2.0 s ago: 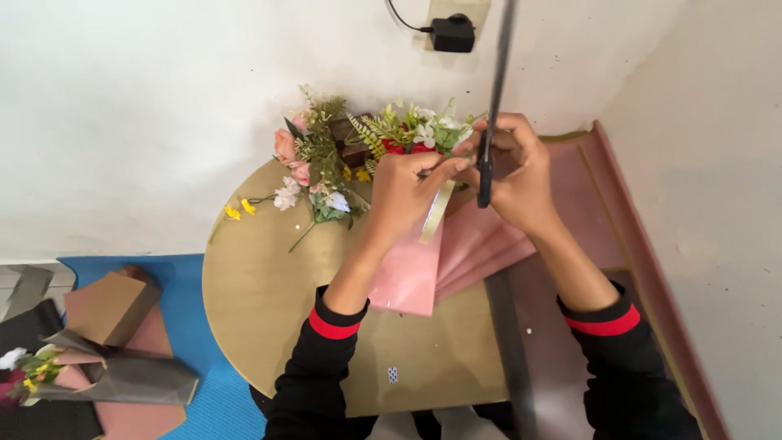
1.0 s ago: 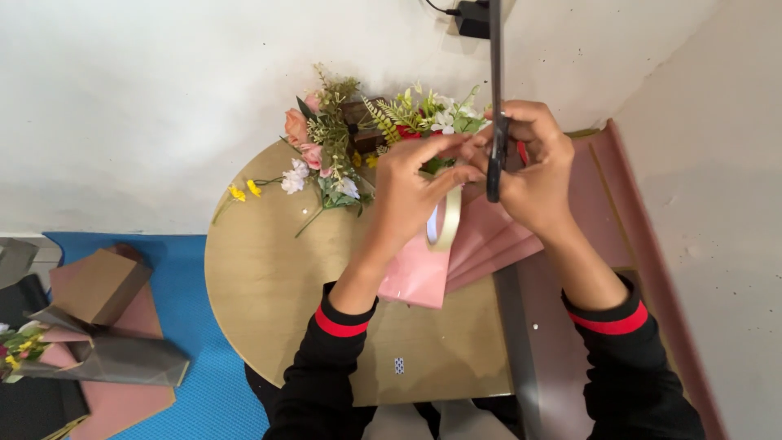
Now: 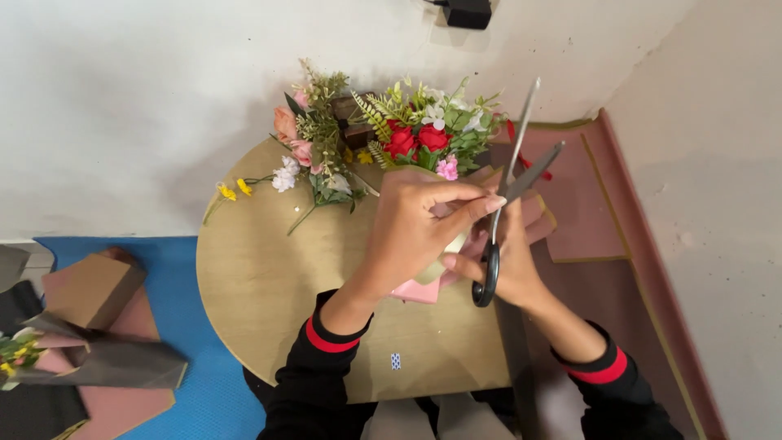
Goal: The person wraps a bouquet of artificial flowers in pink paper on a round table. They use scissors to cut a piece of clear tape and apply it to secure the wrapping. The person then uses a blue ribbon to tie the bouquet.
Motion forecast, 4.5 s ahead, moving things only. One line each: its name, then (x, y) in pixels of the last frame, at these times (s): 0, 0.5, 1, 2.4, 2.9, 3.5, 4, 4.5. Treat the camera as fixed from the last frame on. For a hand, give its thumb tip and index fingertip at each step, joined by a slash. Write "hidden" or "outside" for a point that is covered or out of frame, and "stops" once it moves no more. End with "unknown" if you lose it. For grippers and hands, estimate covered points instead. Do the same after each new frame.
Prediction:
black-handled scissors: (496, 226) (506, 246) (581, 291) (551, 289) (563, 267) (655, 201) (615, 174) (599, 169)
roll of clear tape: (442, 259) (451, 278) (440, 292) (462, 259) (489, 230) (505, 178) (509, 191) (497, 182)
left hand: (495, 204)/(493, 198) (499, 205)/(480, 226) (500, 209)/(464, 241) (521, 229)/(503, 240) (493, 223)/(424, 100) (518, 219)/(469, 118) (521, 228)/(497, 149) (514, 215)/(506, 149)
right hand: (443, 255)/(487, 177) (476, 280)/(486, 204) (571, 339)/(579, 271) (588, 310)/(562, 275) (588, 289)/(564, 252) (589, 224)/(632, 198) (548, 195)/(588, 172) (547, 184)/(588, 170)

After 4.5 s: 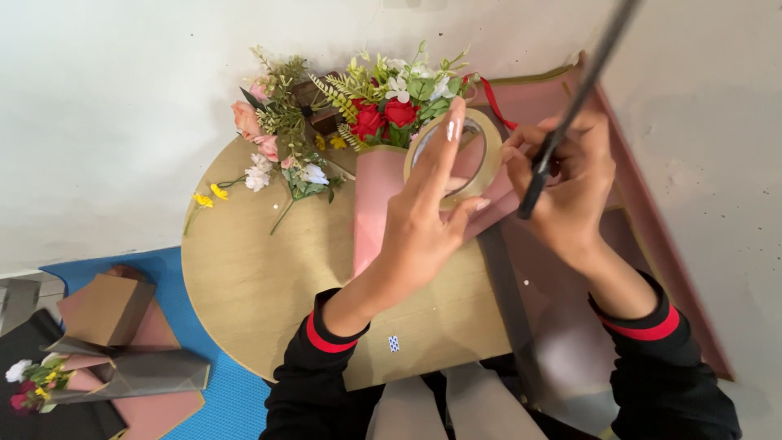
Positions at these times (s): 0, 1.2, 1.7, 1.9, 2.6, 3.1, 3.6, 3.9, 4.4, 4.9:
black-handled scissors: (562, 128) outside outside outside outside (490, 72) (467, 108) (447, 122) (441, 121) (456, 120)
roll of clear tape: (453, 159) (418, 166) (417, 155) (433, 165) (416, 130) (442, 142) (441, 179) (443, 186) (441, 182) (446, 162)
left hand: (481, 189)/(451, 124) (429, 163)/(354, 65) (442, 164)/(379, 67) (449, 178)/(404, 76) (437, 147)/(389, 68) (444, 149)/(422, 82) (434, 144)/(441, 138) (431, 147)/(432, 147) (421, 138)/(420, 146) (423, 146)/(411, 141)
right hand: (511, 151)/(550, 131) (420, 31)/outside outside outside outside (437, 112)/(455, 86) (442, 146)/(448, 115) (436, 159)/(436, 129) (431, 161)/(435, 137) (438, 154)/(446, 138)

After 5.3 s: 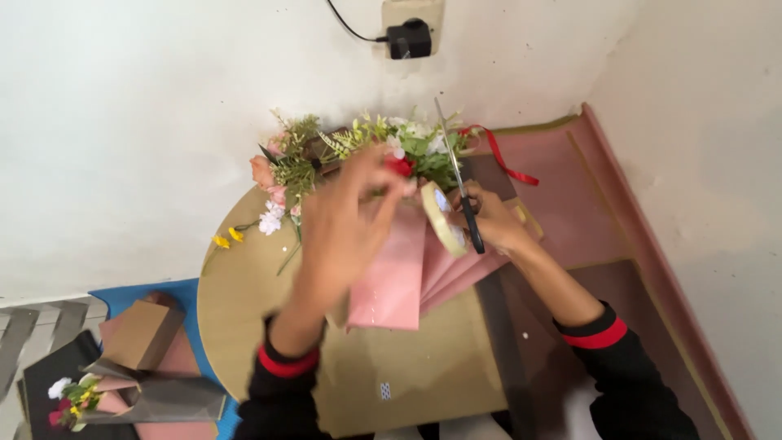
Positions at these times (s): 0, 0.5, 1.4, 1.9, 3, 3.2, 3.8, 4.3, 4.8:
black-handled scissors: (461, 189) (513, 200) (497, 211) (505, 205) (578, 205) (576, 206) (578, 211) (570, 217) (567, 220)
roll of clear tape: (444, 219) (408, 242) (409, 222) (414, 211) (489, 201) (486, 200) (488, 204) (487, 220) (485, 228)
left hand: (406, 186)/(397, 159) (403, 158)/(437, 128) (408, 158)/(427, 132) (327, 141)/(334, 160) (420, 52)/(404, 72) (409, 55)/(411, 66) (426, 82)/(405, 61) unknown
right hand: (444, 217)/(453, 207) (499, 228)/(493, 188) (494, 249)/(520, 235) (500, 245)/(501, 221) (580, 249)/(578, 209) (577, 250)/(577, 215) (579, 252)/(577, 214) (575, 258)/(571, 216) (576, 263)/(573, 217)

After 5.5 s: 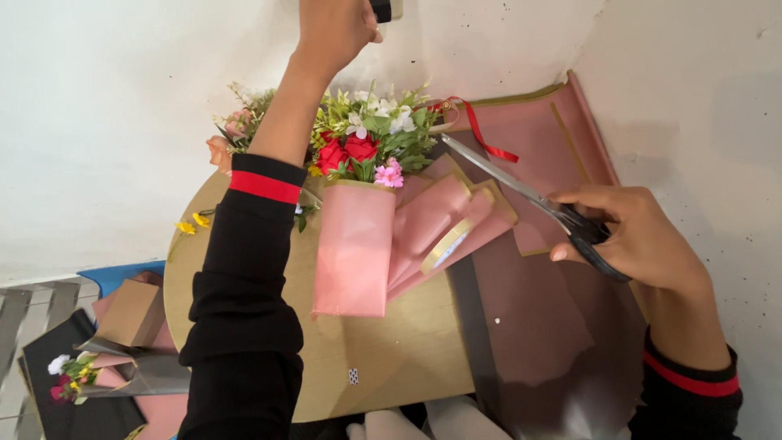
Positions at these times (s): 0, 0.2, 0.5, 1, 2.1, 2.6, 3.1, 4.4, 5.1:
black-handled scissors: (550, 208) (548, 207) (517, 219) (553, 210) (558, 223) stops
roll of clear tape: (447, 246) (440, 256) (428, 251) (428, 251) (428, 251) (428, 251) (428, 251) (428, 251) (442, 254)
left hand: (375, 29)/(360, 34) (393, 48)/(368, 23) (412, 72)/(392, 8) (397, 35)/(381, 37) outside unknown
right hand: (552, 258)/(551, 208) (543, 256)/(545, 211) (516, 254)/(524, 222) (554, 236)/(574, 212) (383, 26)/(400, 26) (383, 31)/(402, 29) (381, 35)/(403, 30) (423, 59)/(431, 73) (451, 230)/(456, 216)

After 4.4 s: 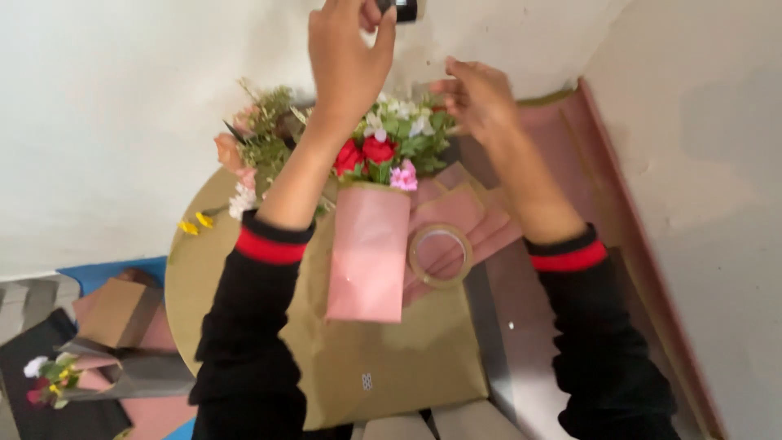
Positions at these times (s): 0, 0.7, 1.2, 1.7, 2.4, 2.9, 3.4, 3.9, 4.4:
roll of clear tape: (440, 255) (459, 255) (528, 302) (528, 298) (529, 320) stops
red rose bouquet in pink paper: (371, 220) (371, 220) (371, 220) (373, 222) (374, 225) (387, 227) (403, 231) (395, 233) (384, 224)
left hand: (388, 9)/(385, 18) (415, 227)/(429, 223) (366, 238)/(320, 190) (367, 279)/(351, 259) (367, 289)/(359, 284) (392, 298)/(372, 279) (404, 302)/(372, 261) (405, 291)/(372, 255) (394, 271)/(374, 259)
right hand: (445, 59)/(452, 73) (466, 231)/(471, 217) (540, 278)/(539, 272) (541, 277)/(542, 262) (459, 275)/(454, 267) (444, 269)/(454, 245) (454, 275)/(478, 244) (448, 267)/(476, 235) (438, 242)/(455, 222)

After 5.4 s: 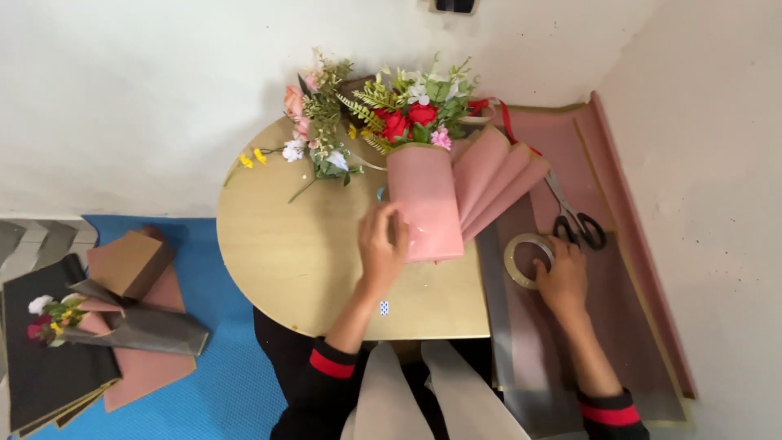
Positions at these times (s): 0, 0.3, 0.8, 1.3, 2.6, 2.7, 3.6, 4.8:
black-handled scissors: (566, 210) (566, 210) (566, 210) (566, 210) (564, 210) (565, 211) (543, 237) (513, 224)
roll of clear tape: (529, 260) (526, 265) (472, 289) (468, 276) (473, 253) (470, 251) (421, 234) (429, 249)
left hand: (404, 219)/(400, 204) (474, 258)/(485, 251) (459, 269)/(459, 255) (454, 242)/(454, 246) (487, 192)/(487, 190) (484, 190)/(485, 188) (442, 167)/(441, 163) (471, 193)/(460, 193)
right hand: (536, 262)/(550, 239) (536, 244)/(537, 238) (470, 259)/(471, 247) (457, 247)/(453, 235) (563, 239)/(585, 232) (566, 241)/(587, 237) (539, 277)/(549, 239) (532, 270)/(551, 221)

